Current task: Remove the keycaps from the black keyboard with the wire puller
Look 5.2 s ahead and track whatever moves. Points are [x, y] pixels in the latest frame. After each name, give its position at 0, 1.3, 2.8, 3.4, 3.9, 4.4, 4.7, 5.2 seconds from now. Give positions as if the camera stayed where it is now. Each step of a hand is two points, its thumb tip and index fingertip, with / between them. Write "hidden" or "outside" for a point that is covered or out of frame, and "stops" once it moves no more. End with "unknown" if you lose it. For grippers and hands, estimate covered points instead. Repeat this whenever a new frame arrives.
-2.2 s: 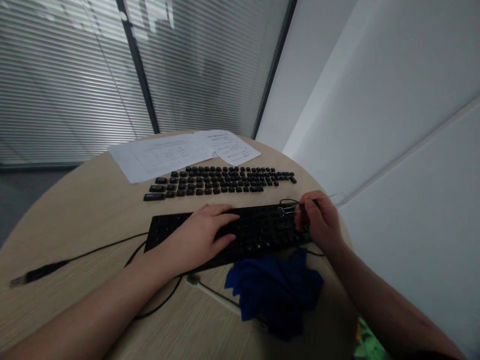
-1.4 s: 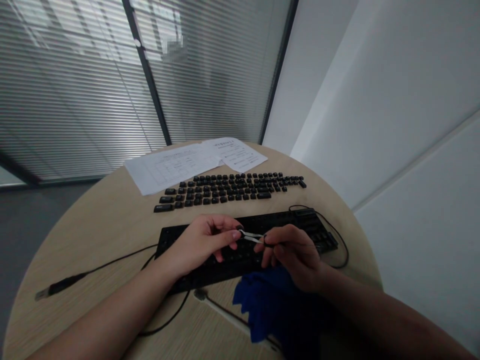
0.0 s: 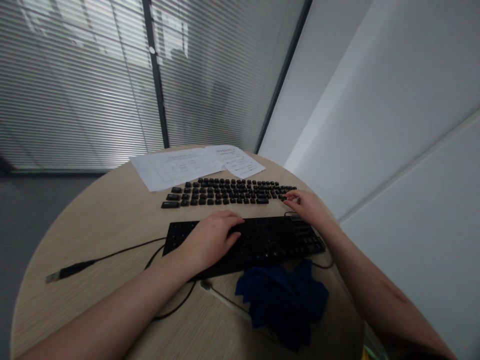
wire keycap puller: hidden [323, 197] [321, 223] [318, 223] [318, 228] [319, 230] [323, 230] [330, 228]
left hand: [237, 233]/[244, 224] [238, 241]/[245, 233] [239, 245]/[244, 238] stops
right hand: [285, 202]/[283, 198] [317, 194]/[313, 190] [314, 223]/[312, 228] [310, 222]/[312, 229] [309, 228]/[310, 233] [310, 230]/[309, 233] [313, 227]/[313, 232] [325, 220]/[322, 227]

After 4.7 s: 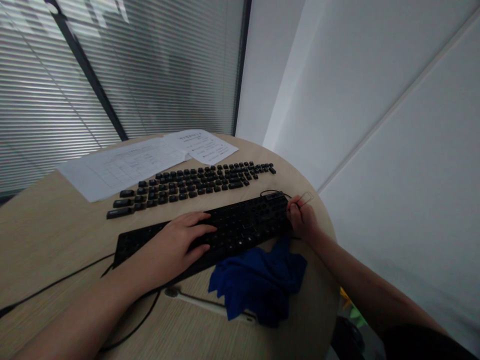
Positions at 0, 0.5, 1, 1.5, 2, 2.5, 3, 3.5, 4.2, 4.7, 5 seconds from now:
wire keycap puller: [297, 205] [304, 202] [258, 222] [238, 231] [251, 214] [240, 239] [278, 180] [286, 179] [299, 177] [303, 193] [310, 199]
black keycap: hidden [287, 212] [235, 226] [213, 237] [212, 229] [221, 237] [261, 180] [248, 183] [252, 180] stops
left hand: [208, 243]/[217, 231] [208, 244]/[216, 233] [217, 239]/[225, 220] [215, 239]/[218, 236] [214, 234]/[215, 226] [221, 242]/[209, 241] [211, 231]/[217, 237] [203, 236]/[207, 241] [204, 236]/[203, 243] [215, 250]/[223, 231] [214, 250]/[221, 232]
right hand: [287, 204]/[288, 210] [298, 195]/[297, 202] [261, 220]/[254, 224] [243, 228]/[236, 230] [256, 226]/[240, 228] [226, 247]/[220, 233] [259, 187]/[260, 182] [253, 185]/[253, 182] [300, 161]/[285, 171] [303, 194]/[299, 191] [307, 189]/[301, 198]

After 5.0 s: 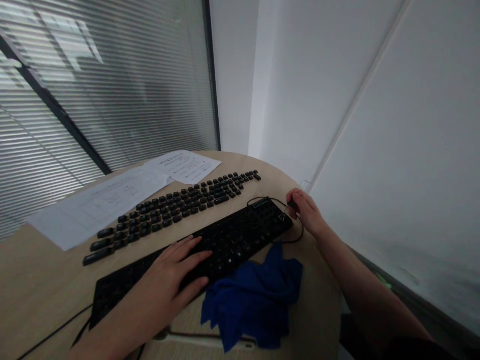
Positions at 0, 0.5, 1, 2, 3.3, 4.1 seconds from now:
wire keycap puller: [296, 201] [285, 202] [283, 203] [288, 205] [285, 205] [285, 208]
right hand: [290, 192]/[288, 202] [278, 202]/[278, 211] [275, 203]/[275, 210] [283, 197]/[281, 207] [279, 199]/[280, 208] [278, 211]/[278, 215]

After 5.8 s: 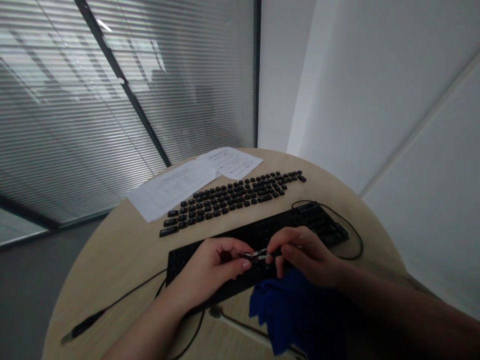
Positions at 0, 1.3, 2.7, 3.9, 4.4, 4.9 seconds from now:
wire keycap puller: [275, 253] [284, 251] hidden [356, 184] [361, 193] [351, 205]
black keycap: [248, 258] [250, 252] [286, 190] stops
left hand: [254, 266]/[255, 261] [255, 257]/[247, 236] [242, 260]/[239, 269] [240, 256]/[236, 267] [242, 252]/[244, 244] [245, 258]/[248, 237]
right hand: [279, 249]/[268, 256] [266, 254]/[258, 245] [290, 193]/[288, 190] [361, 166]/[338, 175] [357, 191]/[355, 189] [338, 203]/[334, 212]

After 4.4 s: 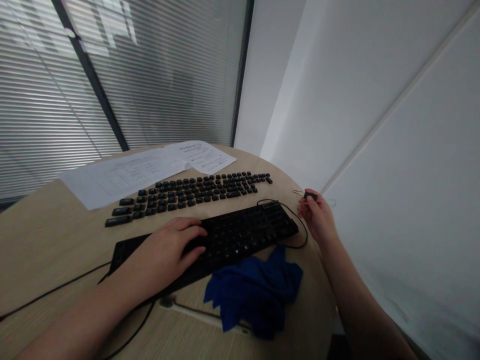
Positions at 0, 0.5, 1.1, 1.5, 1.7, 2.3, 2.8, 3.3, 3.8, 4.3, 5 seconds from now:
wire keycap puller: [311, 197] [303, 207] [300, 206] [298, 210] [302, 212] [303, 209] [298, 210] [299, 213] [307, 212] [310, 213] [235, 235]
black keycap: hidden hidden hidden hidden hidden hidden hidden hidden hidden [293, 222] [207, 239]
left hand: [203, 245]/[206, 238] [206, 251]/[211, 232] [203, 252]/[211, 234] [203, 252]/[211, 234] [203, 251]/[211, 233] [206, 251]/[211, 233] [206, 251]/[211, 233] [206, 251]/[211, 233] [206, 251]/[211, 233] [205, 252]/[211, 233] [211, 246]/[213, 249]
right hand: [308, 195]/[307, 194] [294, 204]/[291, 212] [291, 206]/[290, 214] [290, 210]/[289, 216] [292, 211]/[290, 216] [295, 206]/[293, 214] [291, 209]/[289, 214] [291, 213]/[290, 217] [298, 208]/[295, 213] [302, 207]/[297, 213] [237, 234]/[224, 237]

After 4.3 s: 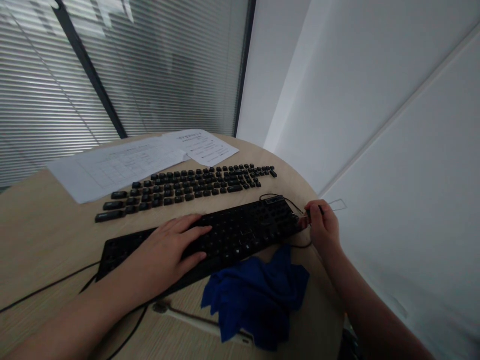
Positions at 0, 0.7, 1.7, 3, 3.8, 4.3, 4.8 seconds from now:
wire keycap puller: [318, 212] [235, 238] [227, 242] [244, 253] hidden hidden [300, 174]
black keycap: [299, 220] [204, 240] [199, 233] [216, 252] [264, 184] stops
left hand: [203, 251]/[210, 230] [208, 248]/[211, 249] [205, 241]/[203, 241] [218, 259]/[220, 263] [193, 246]/[199, 252] [194, 246]/[201, 250] [193, 239]/[196, 240]
right hand: [310, 205]/[303, 211] [237, 237]/[222, 239] [240, 261]/[219, 257] [227, 249]/[217, 242] [267, 185]/[265, 184] [266, 186]/[263, 183] [305, 159]/[288, 163]

